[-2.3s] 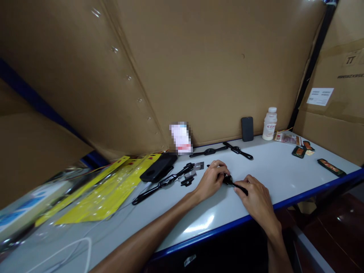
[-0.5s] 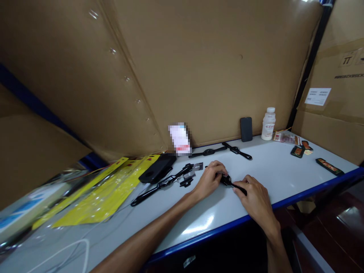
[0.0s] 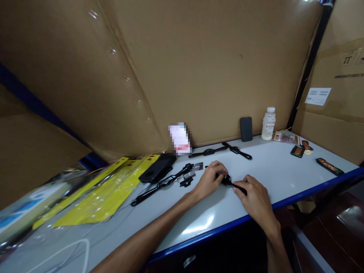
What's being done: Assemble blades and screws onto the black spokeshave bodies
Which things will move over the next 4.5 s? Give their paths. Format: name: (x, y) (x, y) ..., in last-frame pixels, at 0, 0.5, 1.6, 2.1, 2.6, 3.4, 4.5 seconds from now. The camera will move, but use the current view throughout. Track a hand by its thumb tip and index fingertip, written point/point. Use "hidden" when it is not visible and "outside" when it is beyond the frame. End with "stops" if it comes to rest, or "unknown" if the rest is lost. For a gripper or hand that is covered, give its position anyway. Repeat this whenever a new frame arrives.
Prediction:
black spokeshave body: (226, 180) (226, 180) (226, 180) (226, 180) (226, 180) (224, 180) (235, 183)
left hand: (222, 173)/(228, 176) (226, 176)/(225, 174) (223, 176)/(223, 176) (224, 171)/(223, 175) (224, 177)/(227, 176) (221, 172)/(228, 173) (232, 188)/(226, 188)
right hand: (236, 188)/(232, 184) (236, 187)/(232, 184) (236, 188)/(232, 184) (236, 188)/(232, 183) (237, 188)/(232, 183) (238, 188)/(233, 184) (247, 184)/(242, 181)

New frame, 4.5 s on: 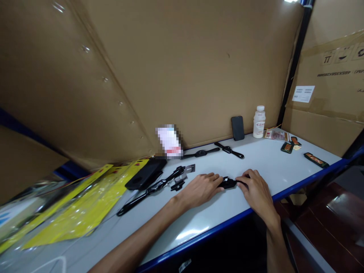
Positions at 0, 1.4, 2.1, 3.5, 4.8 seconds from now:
black spokeshave body: (227, 183) (226, 183) (226, 187) (221, 177) (227, 178)
left hand: (225, 188)/(219, 188) (224, 184)/(228, 176) (223, 182)/(228, 184) (217, 172)/(220, 173) (226, 183)/(224, 175)
right hand: (240, 182)/(235, 180) (237, 184)/(231, 181) (237, 186)/(230, 183) (227, 187)/(226, 183) (242, 170)/(240, 167)

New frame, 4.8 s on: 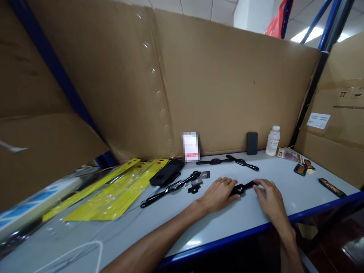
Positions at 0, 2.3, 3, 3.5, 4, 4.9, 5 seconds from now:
black spokeshave body: (239, 190) hidden (233, 193) (235, 188) (232, 182) stops
black power bank with cable: (168, 172) (158, 179) (162, 176) (206, 131) (325, 166) (287, 169) (287, 169)
right hand: (255, 184)/(252, 181) (164, 175)/(159, 174) (167, 177)/(154, 172) (199, 137)/(209, 120) (315, 152)/(317, 152) (280, 158)/(285, 156) unknown

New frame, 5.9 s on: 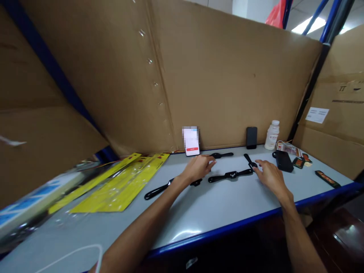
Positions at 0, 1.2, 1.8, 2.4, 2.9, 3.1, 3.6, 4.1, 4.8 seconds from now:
black spokeshave body: (231, 175) (231, 185) (203, 205) (167, 176) (178, 171) (204, 166) stops
black spokeshave body: (253, 165) (245, 179) stops
black spokeshave body: (169, 184) (169, 184) (169, 184) (169, 184) (169, 184) (181, 178) (162, 181) stops
left hand: (215, 162)/(214, 165) (225, 191)/(219, 187) (178, 218)/(185, 198) (147, 184)/(147, 174) (158, 177)/(152, 178) (184, 179)/(184, 172) (173, 178)/(166, 179) (201, 175)/(201, 164) (218, 167)/(216, 157)
right hand: (256, 167)/(256, 162) (251, 188)/(251, 184) (251, 187)/(252, 185) stops

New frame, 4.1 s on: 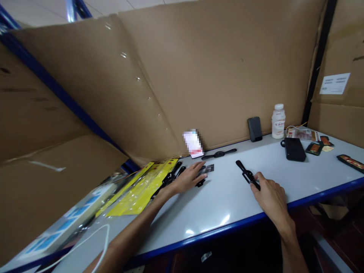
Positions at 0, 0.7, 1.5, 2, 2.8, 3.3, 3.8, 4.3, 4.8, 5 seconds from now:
black spokeshave body: (219, 155) (220, 154) (215, 161) stops
small steel blade: (210, 168) (210, 168) (210, 168) (210, 168) (210, 168) (210, 168) (210, 168) (210, 168) (226, 186) (225, 188)
left hand: (205, 175)/(206, 163) (224, 165)/(221, 154) (211, 168)/(214, 162) (202, 164)/(202, 169) (204, 172)/(211, 170) (197, 169)/(204, 167) (201, 169)/(205, 170) (209, 173)/(213, 171) (225, 190)/(227, 188) (221, 190)/(230, 182)

